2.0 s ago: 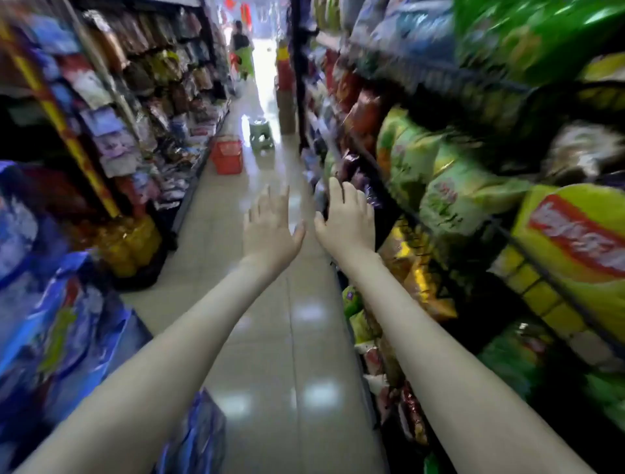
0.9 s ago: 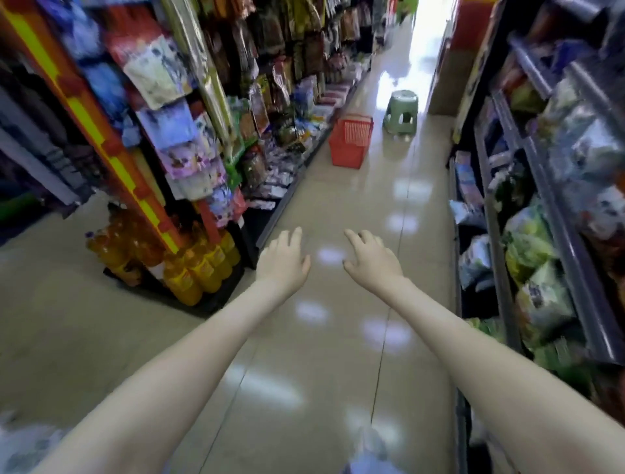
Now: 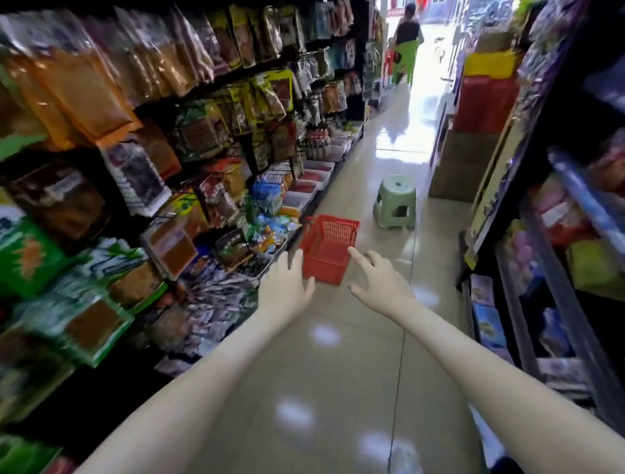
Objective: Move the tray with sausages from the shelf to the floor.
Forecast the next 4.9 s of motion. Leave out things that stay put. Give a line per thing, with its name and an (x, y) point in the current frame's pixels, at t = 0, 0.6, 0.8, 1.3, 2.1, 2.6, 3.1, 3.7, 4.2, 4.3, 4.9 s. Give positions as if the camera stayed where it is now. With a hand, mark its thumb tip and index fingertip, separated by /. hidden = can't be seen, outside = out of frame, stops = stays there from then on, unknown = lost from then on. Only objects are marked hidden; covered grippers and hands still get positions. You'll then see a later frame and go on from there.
left hand: (311, 276)/(297, 248) (351, 164)/(338, 154) (352, 142)/(340, 135) (347, 120)/(337, 117) (314, 125)/(307, 125) (309, 140)/(301, 141) (314, 171)/(307, 172) (317, 195)/(314, 197) (321, 195)/(321, 196) (323, 194)/(323, 196) (318, 193)/(311, 199)
right hand: (349, 281)/(351, 243) (361, 161)/(358, 141) (364, 141)/(360, 123) (354, 122)/(347, 111) (320, 126)/(312, 123) (314, 141)/(304, 140) (317, 173)/(308, 171) (319, 191)/(313, 191) (324, 191)/(323, 191) (324, 189)/(324, 191) (319, 188)/(316, 182)

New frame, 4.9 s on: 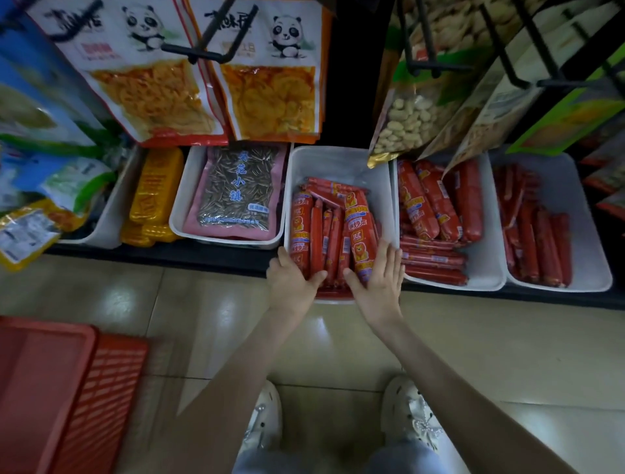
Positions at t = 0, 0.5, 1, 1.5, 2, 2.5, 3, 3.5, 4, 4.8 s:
white plastic sausage tray: (341, 223) (335, 250) (336, 284) (322, 353) (305, 363) stops
white plastic sausage tray: (449, 220) (449, 220) (449, 220) (449, 220) (449, 220) (444, 216) (443, 223) (429, 256) (430, 289) (423, 380)
left hand: (321, 271)/(280, 251) (287, 308)/(277, 295) (314, 292)/(294, 276) (308, 361)/(287, 340) (286, 349)/(252, 329) (456, 263)/(406, 227) (462, 277)/(406, 247) (422, 263)/(388, 246) (425, 298)/(393, 271) (426, 402)/(386, 364)
right hand: (348, 269)/(391, 241) (348, 321)/(397, 281) (344, 291)/(379, 276) (333, 354)/(361, 333) (329, 341)/(349, 318) (476, 268)/(509, 264) (473, 283)/(522, 252) (485, 254)/(476, 255) (466, 298)/(470, 272) (453, 391)/(458, 359)

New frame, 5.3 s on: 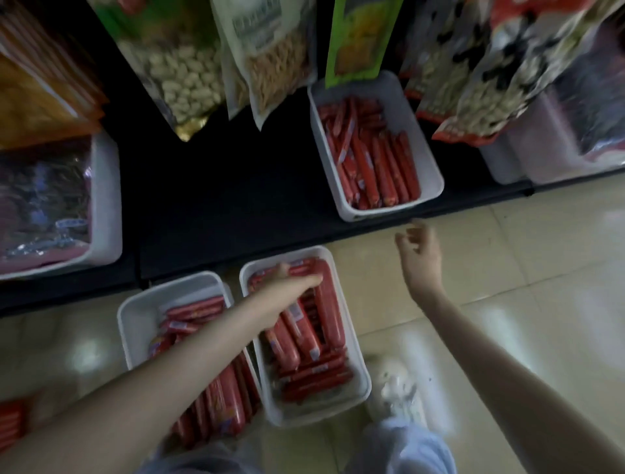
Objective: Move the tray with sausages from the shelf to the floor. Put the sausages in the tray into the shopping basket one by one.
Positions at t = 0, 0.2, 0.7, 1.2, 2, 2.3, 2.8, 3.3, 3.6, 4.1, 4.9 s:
white plastic sausage tray: (374, 147) (374, 147) (376, 178) (402, 225) (415, 307) (402, 303) stops
red shopping basket: (12, 425) (12, 425) (12, 425) (12, 425) (12, 425) (12, 425) (12, 425) outside outside outside outside
left hand: (322, 272)/(302, 268) (350, 186)/(306, 178) (381, 192)/(318, 177) (404, 228)/(372, 214) (429, 322)/(398, 323) (382, 308)/(352, 296) (1, 432)/outside outside outside outside outside
right hand: (399, 234)/(408, 224) (423, 169)/(454, 157) (407, 183)/(426, 193) (426, 215)/(430, 207) (438, 300)/(447, 287) (410, 285)/(441, 263) (20, 406)/(20, 333) outside outside outside outside

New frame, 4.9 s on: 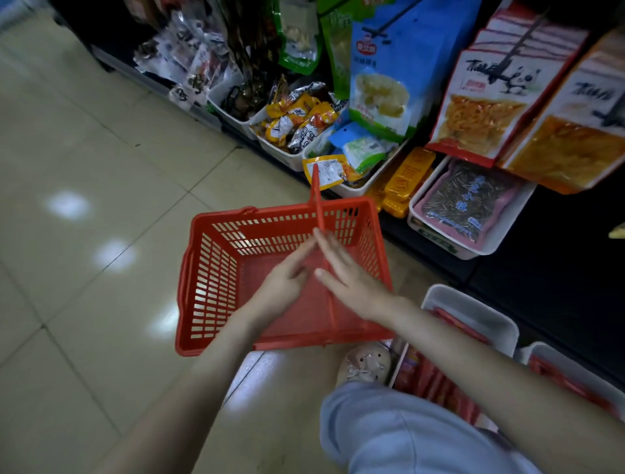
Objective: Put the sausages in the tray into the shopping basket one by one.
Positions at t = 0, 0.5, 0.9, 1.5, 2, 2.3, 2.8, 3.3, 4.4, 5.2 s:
red shopping basket: (285, 276) (276, 288) stops
thick red sausage: (465, 393) (465, 393) (461, 396) (483, 344) (339, 263) (328, 284) (349, 292) stops
thick red sausage: (550, 414) (550, 414) (550, 414) (550, 414) (550, 414) (550, 414) (550, 414) (550, 414) (554, 412) (331, 258)
left hand: (313, 270)/(319, 237) (433, 316)/(432, 298) (445, 381)/(448, 346) (477, 337)/(480, 312) (317, 271)/(325, 254) (322, 288)/(329, 273) (358, 276)/(360, 262) (428, 350)/(419, 346) (461, 375)/(464, 335) (349, 270)/(327, 260)
right hand: (319, 272)/(324, 227) (451, 314)/(464, 283) (443, 390)/(482, 372) (467, 348)/(495, 315) (327, 276)/(348, 232) (319, 300)/(336, 263) (392, 261)/(388, 239) (474, 386)/(473, 358) (547, 396)/(577, 372) (380, 261)/(396, 226)

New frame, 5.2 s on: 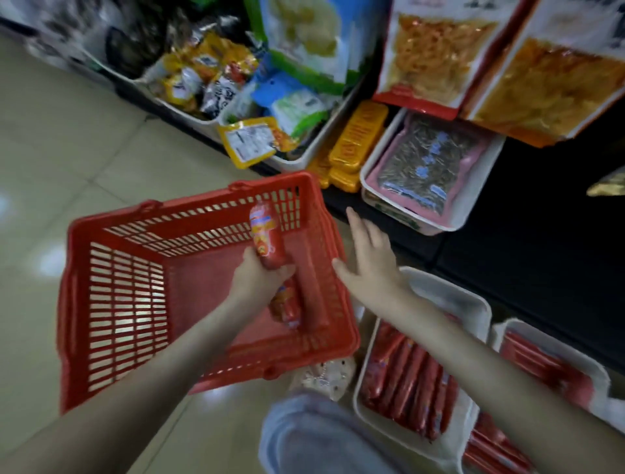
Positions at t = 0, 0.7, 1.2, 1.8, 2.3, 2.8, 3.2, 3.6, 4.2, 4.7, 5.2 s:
thick red sausage: (270, 256) (279, 287) hidden hidden hidden (309, 294) stops
thick red sausage: hidden hidden hidden (504, 380) (510, 381) (565, 328) (228, 282) (260, 309) (274, 304) stops
thick red sausage: (575, 416) (575, 416) (575, 416) (576, 412) (546, 403) (619, 337) (273, 273) (285, 305) (293, 297) stops
left hand: (294, 270)/(267, 258) (285, 301)/(268, 275) (345, 252)/(343, 236) (504, 412)/(514, 363) (525, 393)/(535, 348) (576, 336)/(564, 218) (242, 279)/(202, 231) (270, 309)/(251, 274) (328, 276)/(319, 254) (448, 354)/(445, 323) (414, 360)/(410, 334)
right hand: (330, 258)/(346, 208) (303, 292)/(305, 257) (368, 266)/(356, 234) (541, 418)/(585, 407) (528, 404)/(559, 395) (558, 340)/(594, 285) (254, 285)/(280, 249) (275, 309)/(266, 279) (355, 270)/(347, 239) (507, 377)/(510, 345) (469, 376)/(483, 344)

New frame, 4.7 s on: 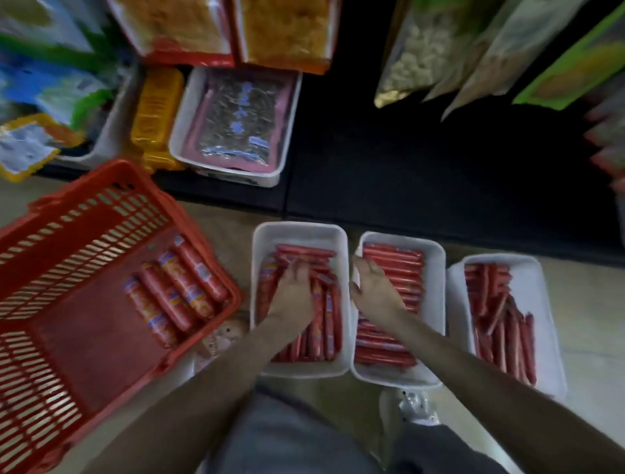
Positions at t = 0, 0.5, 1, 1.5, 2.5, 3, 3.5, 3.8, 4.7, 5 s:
thick red sausage: (267, 298) (267, 298) (268, 301) (276, 299) (73, 270) (124, 327) (129, 323) (129, 323) hidden hidden
left hand: (303, 284)/(299, 259) (291, 302)/(285, 281) (285, 306)/(261, 283) (288, 306)/(264, 291) (81, 281)/(82, 270) (135, 324)/(115, 332) (168, 252)/(167, 232) (344, 251)/(340, 233) (457, 321)/(488, 312) (459, 323)/(471, 315)
right hand: (353, 282)/(352, 254) (337, 294)/(342, 263) (302, 305)/(301, 292) (290, 301)/(297, 271) (87, 248)/(97, 222) (169, 298)/(158, 261) (176, 242)/(162, 213) (360, 261)/(356, 238) (494, 350)/(532, 326) (487, 366)/(507, 328)

